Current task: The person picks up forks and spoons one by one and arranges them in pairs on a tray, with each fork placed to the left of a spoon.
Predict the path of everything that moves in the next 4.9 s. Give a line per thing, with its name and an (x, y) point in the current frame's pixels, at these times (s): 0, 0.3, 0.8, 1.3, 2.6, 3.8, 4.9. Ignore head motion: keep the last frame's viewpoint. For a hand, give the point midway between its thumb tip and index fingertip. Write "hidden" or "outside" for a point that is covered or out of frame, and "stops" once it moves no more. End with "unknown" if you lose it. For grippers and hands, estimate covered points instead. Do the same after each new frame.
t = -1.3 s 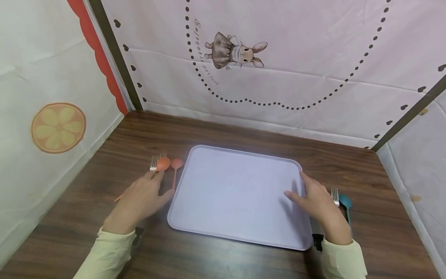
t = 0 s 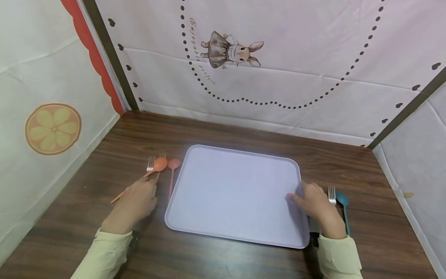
fork with light green handle: (156, 183) (158, 184) (162, 180) (167, 178) (180, 180) (187, 180) (187, 183)
left hand: (148, 188) (150, 185) (152, 188) (158, 182) (169, 185) (175, 191) (176, 195)

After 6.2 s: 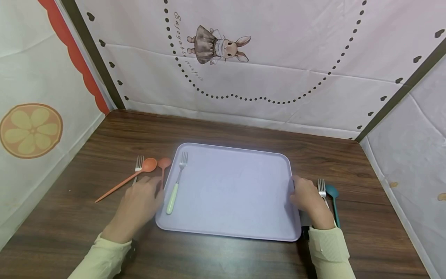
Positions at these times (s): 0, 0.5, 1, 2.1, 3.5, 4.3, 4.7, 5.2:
coral pink spoon: (162, 181) (162, 181) (160, 180) (158, 179) (164, 179) (171, 181) (174, 184) (178, 185)
left hand: (153, 186) (151, 186) (147, 191) (141, 191) (150, 186) (159, 187) (163, 187) (166, 190)

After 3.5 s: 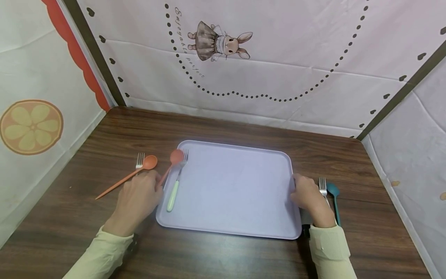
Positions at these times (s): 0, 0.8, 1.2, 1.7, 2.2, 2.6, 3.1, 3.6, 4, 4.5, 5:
coral pink spoon: (164, 177) (172, 179) (175, 181) (178, 182) (186, 181) (192, 179) (197, 176) (191, 180) (193, 180) (193, 177) (194, 181)
left hand: (150, 183) (160, 184) (163, 185) (167, 188) (177, 187) (180, 190) (188, 194) (181, 203) (184, 201) (186, 195) (186, 194)
right hand: (285, 187) (284, 186) (284, 185) (284, 185) (284, 185) (285, 183) (287, 177) (286, 187) (288, 188) (288, 184) (288, 184)

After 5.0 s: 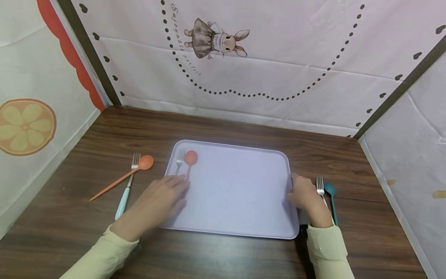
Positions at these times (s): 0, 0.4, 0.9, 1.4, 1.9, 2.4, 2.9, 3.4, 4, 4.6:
orange spoon: (123, 177) (123, 177) (123, 177) (123, 177) (123, 177) (123, 177) (123, 177) (123, 177) (127, 175) (138, 163)
left hand: (180, 190) (173, 189) (167, 188) (161, 188) (153, 186) (147, 185) (139, 184) (128, 186) (117, 195) (121, 187)

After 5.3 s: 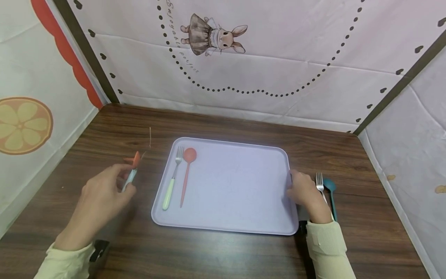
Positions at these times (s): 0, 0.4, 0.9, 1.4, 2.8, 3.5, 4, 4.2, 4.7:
fork with light blue handle: (135, 170) (141, 171) (146, 171) (152, 173) (167, 177) (174, 178) (179, 180) (181, 182) (189, 183)
left hand: (123, 176) (132, 173) (137, 174) (142, 178) (157, 181) (162, 183) (167, 184) (169, 185) (175, 186)

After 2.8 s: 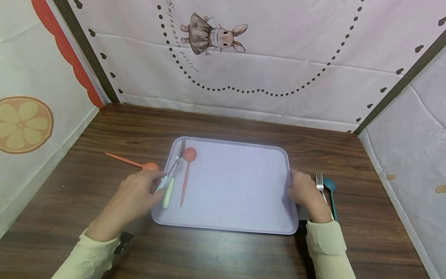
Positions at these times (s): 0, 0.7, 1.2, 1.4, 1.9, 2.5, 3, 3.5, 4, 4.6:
fork with light blue handle: (167, 175) (174, 176) (178, 178) (180, 180) (186, 180) (191, 182) (197, 184) (203, 187) (209, 191) (212, 192)
left hand: (157, 180) (162, 182) (167, 183) (169, 184) (175, 185) (178, 187) (183, 189) (189, 193) (195, 195) (199, 200)

